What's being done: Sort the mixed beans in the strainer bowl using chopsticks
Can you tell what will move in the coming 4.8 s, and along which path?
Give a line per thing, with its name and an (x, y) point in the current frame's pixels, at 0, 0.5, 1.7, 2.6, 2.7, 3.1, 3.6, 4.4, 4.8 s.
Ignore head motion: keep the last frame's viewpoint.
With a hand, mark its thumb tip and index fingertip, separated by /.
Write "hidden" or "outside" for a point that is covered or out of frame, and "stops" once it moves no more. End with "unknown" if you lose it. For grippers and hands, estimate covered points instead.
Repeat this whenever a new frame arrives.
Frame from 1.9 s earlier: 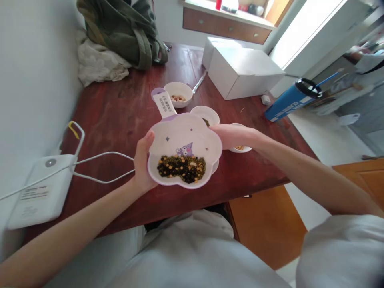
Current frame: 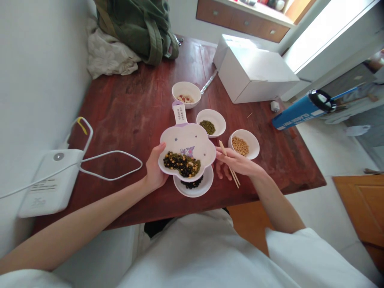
pair of wooden chopsticks: (230, 164) (222, 141) (215, 148) (243, 153) (235, 147) (246, 155) (284, 147) (248, 169) (254, 163)
right hand: (209, 153)/(211, 161) (204, 129)/(203, 133) (207, 135)/(208, 149) (232, 152)/(227, 153) (219, 151)/(224, 155) (237, 153)/(230, 165) (312, 140)/(273, 151) (240, 164)/(220, 173) (259, 156)/(234, 171)

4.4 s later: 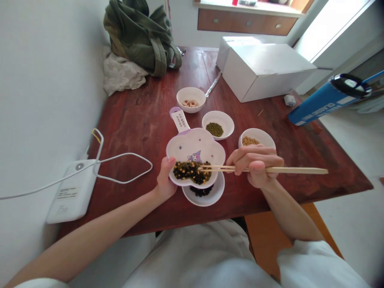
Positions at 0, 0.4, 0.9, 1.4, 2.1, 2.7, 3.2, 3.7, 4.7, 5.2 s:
pair of wooden chopsticks: (261, 170) (268, 163) (268, 169) (269, 177) (274, 152) (280, 52) (229, 57) (267, 105) (245, 160) (244, 159)
right hand: (251, 165)/(230, 176) (272, 154)/(245, 173) (277, 165)/(245, 179) (268, 175)/(243, 186) (308, 136)/(259, 159) (288, 21)/(259, 62) (229, 22)/(222, 63) (303, 66)/(257, 110) (253, 146)/(231, 173) (255, 139)/(234, 168)

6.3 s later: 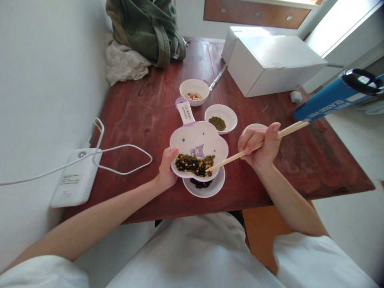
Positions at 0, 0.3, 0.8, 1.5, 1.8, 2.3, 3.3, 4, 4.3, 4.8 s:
pair of wooden chopsticks: (258, 146) (259, 148) (251, 150) (250, 160) (250, 158) (256, 150) (251, 154) (247, 154) (259, 150) (253, 155)
right hand: (277, 121)/(247, 156) (275, 131)/(245, 160) (275, 128)/(243, 159) (257, 144)/(232, 166) (259, 142)/(235, 166) (271, 132)/(242, 158) (255, 139)/(234, 166) (267, 132)/(240, 161) (272, 132)/(244, 160) (259, 140)/(235, 164)

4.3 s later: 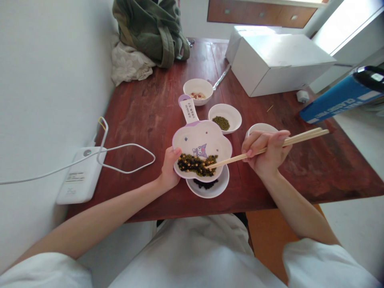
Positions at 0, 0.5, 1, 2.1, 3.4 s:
pair of wooden chopsticks: (266, 150) (259, 154) (259, 154) (261, 155) (274, 148)
right hand: (281, 130)/(250, 160) (266, 139)/(240, 164) (262, 140)/(236, 166) (265, 137)/(242, 165) (301, 127)/(258, 158)

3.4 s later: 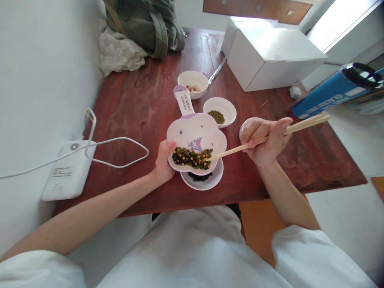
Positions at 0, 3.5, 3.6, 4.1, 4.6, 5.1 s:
pair of wooden chopsticks: (266, 139) (252, 144) (253, 143) (250, 143) stops
right hand: (292, 118)/(251, 150) (272, 128)/(238, 155) (278, 129)/(241, 155) (277, 124)/(241, 153) (280, 126)/(240, 153) (274, 123)/(240, 152)

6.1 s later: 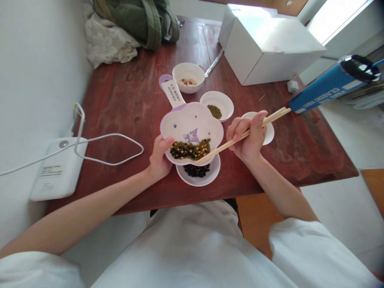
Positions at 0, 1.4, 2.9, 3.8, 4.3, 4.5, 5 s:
pair of wooden chopsticks: (244, 136) (242, 146) (240, 142) (243, 140) (245, 140) (241, 142) (238, 145)
left hand: (170, 136)/(175, 135) (179, 144)/(181, 136) (180, 140)/(185, 138) (180, 140)/(185, 135) stops
right hand: (274, 111)/(235, 143) (242, 143)/(222, 155) (242, 138)/(226, 153) (253, 130)/(231, 150) (245, 138)/(228, 151) (240, 140)/(223, 152) (243, 144)/(222, 156)

